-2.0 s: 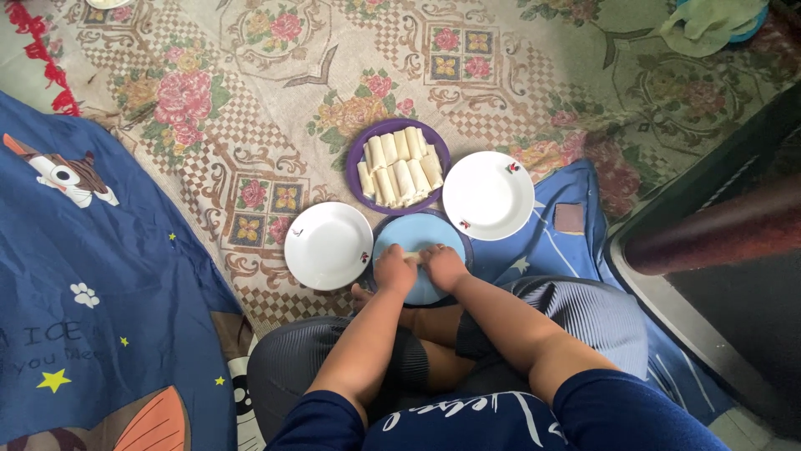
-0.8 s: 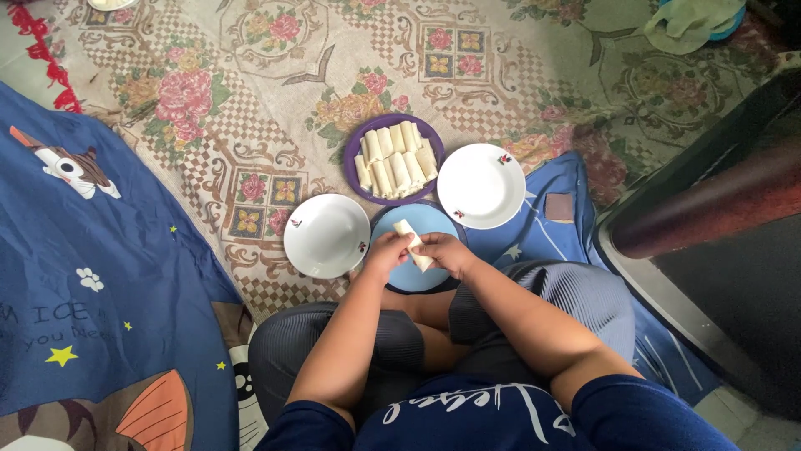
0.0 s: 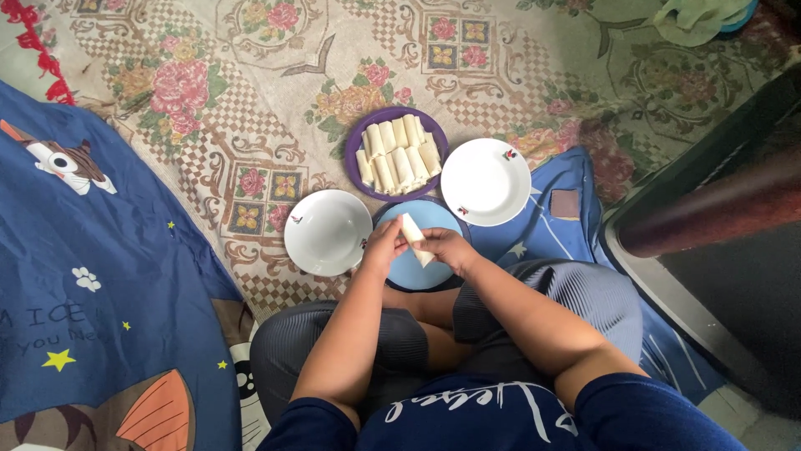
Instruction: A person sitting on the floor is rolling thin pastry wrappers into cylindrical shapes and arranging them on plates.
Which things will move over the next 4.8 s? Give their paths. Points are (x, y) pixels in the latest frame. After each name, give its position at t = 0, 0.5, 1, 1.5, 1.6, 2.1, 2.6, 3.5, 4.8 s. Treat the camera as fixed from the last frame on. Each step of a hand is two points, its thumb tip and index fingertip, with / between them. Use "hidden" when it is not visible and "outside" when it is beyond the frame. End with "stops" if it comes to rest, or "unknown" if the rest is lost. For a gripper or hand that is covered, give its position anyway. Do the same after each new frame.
pale pastry roll: (416, 239) (426, 213) (437, 152) (398, 128) (392, 133) (401, 154) hidden hidden hidden
left hand: (403, 211)/(402, 218) (404, 218)/(398, 216) (401, 220)/(395, 219) (401, 217)/(396, 217) (401, 216)/(397, 216) (402, 218)/(397, 217) (407, 230)/(403, 223) (415, 250)/(419, 260) (412, 246)/(409, 246)
right hand: (412, 244)/(416, 235) (428, 219)/(431, 209) (441, 166)/(443, 157) (400, 137)/(405, 126) (394, 148)/(398, 136) (398, 170)/(404, 164) (413, 224)/(413, 225) (428, 249)/(439, 255) (422, 241)/(423, 242)

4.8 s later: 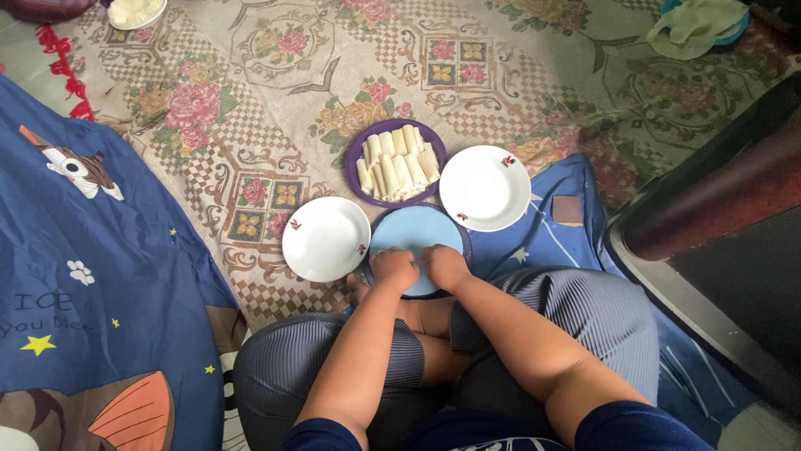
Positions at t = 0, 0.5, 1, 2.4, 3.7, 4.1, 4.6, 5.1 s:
white plate with flower motifs: (327, 238) (327, 238) (325, 235) (311, 214) (425, 253) stops
left hand: (413, 264)/(411, 265) (410, 262)/(404, 257) (327, 243)/(299, 263) (309, 248)/(286, 250) (380, 269)/(373, 258) (385, 265)/(370, 245) (383, 261)/(372, 244) (379, 253)/(365, 237)
right hand: (424, 259)/(425, 261) (426, 271)/(420, 252) (425, 274)/(422, 256) (427, 269)/(427, 250) (459, 242)/(471, 226) (458, 250)/(473, 225) (464, 252)/(471, 232) (467, 248)/(473, 226)

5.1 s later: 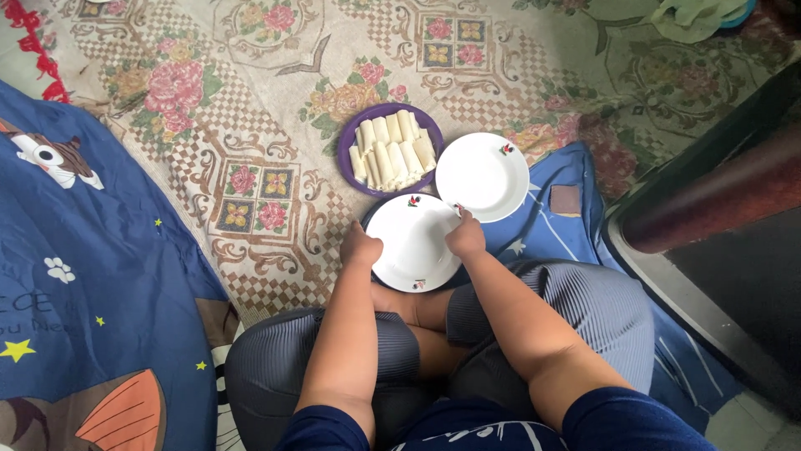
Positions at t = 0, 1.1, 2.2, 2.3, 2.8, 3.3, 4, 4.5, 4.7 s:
purple plate of pastry rolls: (390, 150) (394, 148) (299, 214) (291, 223) (299, 241) stops
left hand: (368, 240)/(354, 224) (370, 192)/(367, 197) (275, 259)/(277, 268) (284, 268)/(271, 269) (334, 277)/(326, 271) (350, 268)/(340, 262) (318, 246)/(316, 234) (306, 249)/(308, 246) (316, 247)/(313, 243)
right hand: (456, 234)/(462, 213) (454, 238)/(465, 220) (447, 236)/(454, 218) (446, 237)/(455, 220) (446, 236)/(459, 230) (446, 238)/(463, 227) (449, 239)/(459, 225) (436, 238)/(436, 225) (411, 261)/(404, 255)

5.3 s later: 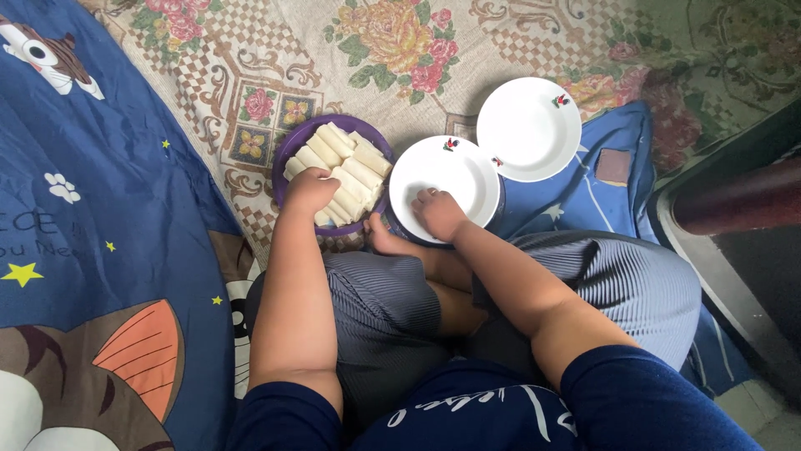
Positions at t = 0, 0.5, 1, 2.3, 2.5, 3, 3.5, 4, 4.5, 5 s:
white plate with flower motifs: (444, 189) (444, 189) (444, 189) (444, 189) (444, 189) (444, 189) (439, 188) (533, 99) (539, 116) (435, 176)
right hand: (417, 209)/(418, 208) (430, 198)/(433, 201) (424, 203)/(430, 207) (414, 194)/(414, 192) (412, 195)/(414, 191) (503, 129)/(502, 115) (452, 184)/(465, 151) (566, 121)/(577, 108) (541, 149)/(529, 114) (472, 183)/(483, 161)

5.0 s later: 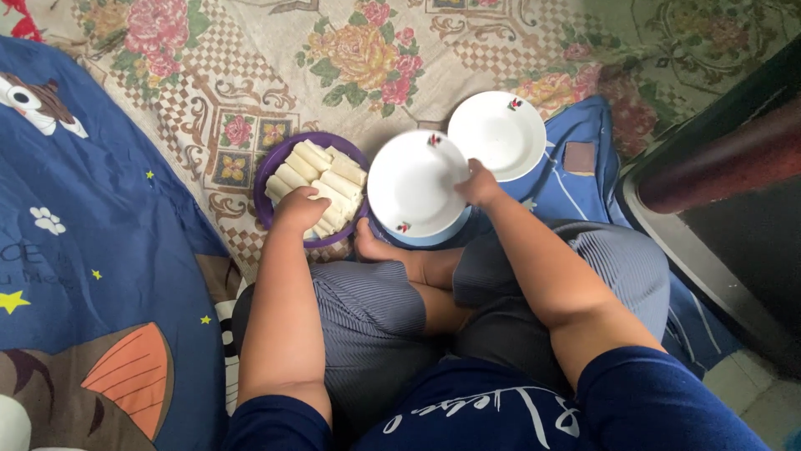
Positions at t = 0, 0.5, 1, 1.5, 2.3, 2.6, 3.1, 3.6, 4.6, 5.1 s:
white plate with flower motifs: (419, 183) (419, 194) (424, 199) stops
pale pastry roll: (349, 169) (349, 169) (349, 169) (340, 168) (336, 159) (361, 173) (398, 209) stops
left hand: (328, 201)/(316, 194) (314, 197)/(306, 192) (321, 195)/(317, 185) (336, 192)/(334, 182) (339, 171)/(325, 172) (366, 177)/(365, 176) (372, 210)/(362, 199) (366, 211)/(364, 194) (314, 209)/(307, 213) (324, 210)/(313, 216)
right hand: (456, 187)/(465, 165) (455, 202)/(473, 162) (381, 189)/(377, 182) (357, 176)/(357, 173) (345, 169)/(351, 162) (368, 181)/(374, 171) (410, 212)/(411, 200) (405, 215)/(408, 204) (407, 204)/(408, 196) (406, 202)/(406, 194)

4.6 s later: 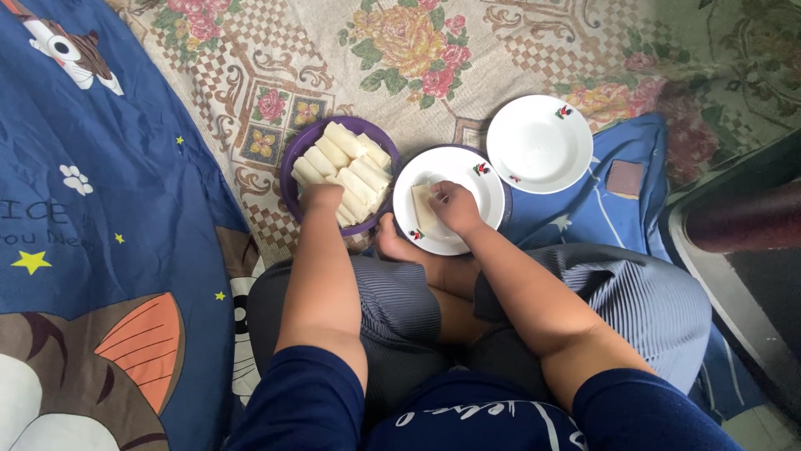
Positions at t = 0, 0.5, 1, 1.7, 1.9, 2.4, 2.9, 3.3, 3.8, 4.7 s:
pale pastry roll: hidden hidden (384, 181) (445, 191) (457, 188) (441, 201) (432, 193) (429, 192) (428, 188) (436, 192)
left hand: (335, 194)/(327, 197) (345, 196)/(332, 200) (397, 173)/(382, 170) (405, 179)/(395, 177) (409, 184)/(400, 179) (400, 189)/(389, 183) (422, 192)/(415, 184) (422, 186)/(421, 181) (422, 183)/(419, 184) (429, 188)/(422, 185)
right hand: (431, 201)/(433, 192) (430, 198)/(431, 191) (418, 196)/(419, 181) (451, 195)/(456, 186) (465, 194)/(471, 182) (444, 209)/(452, 196) (436, 198)/(446, 186) (422, 200)/(427, 188) (428, 195)/(429, 182) (430, 197)/(439, 184)

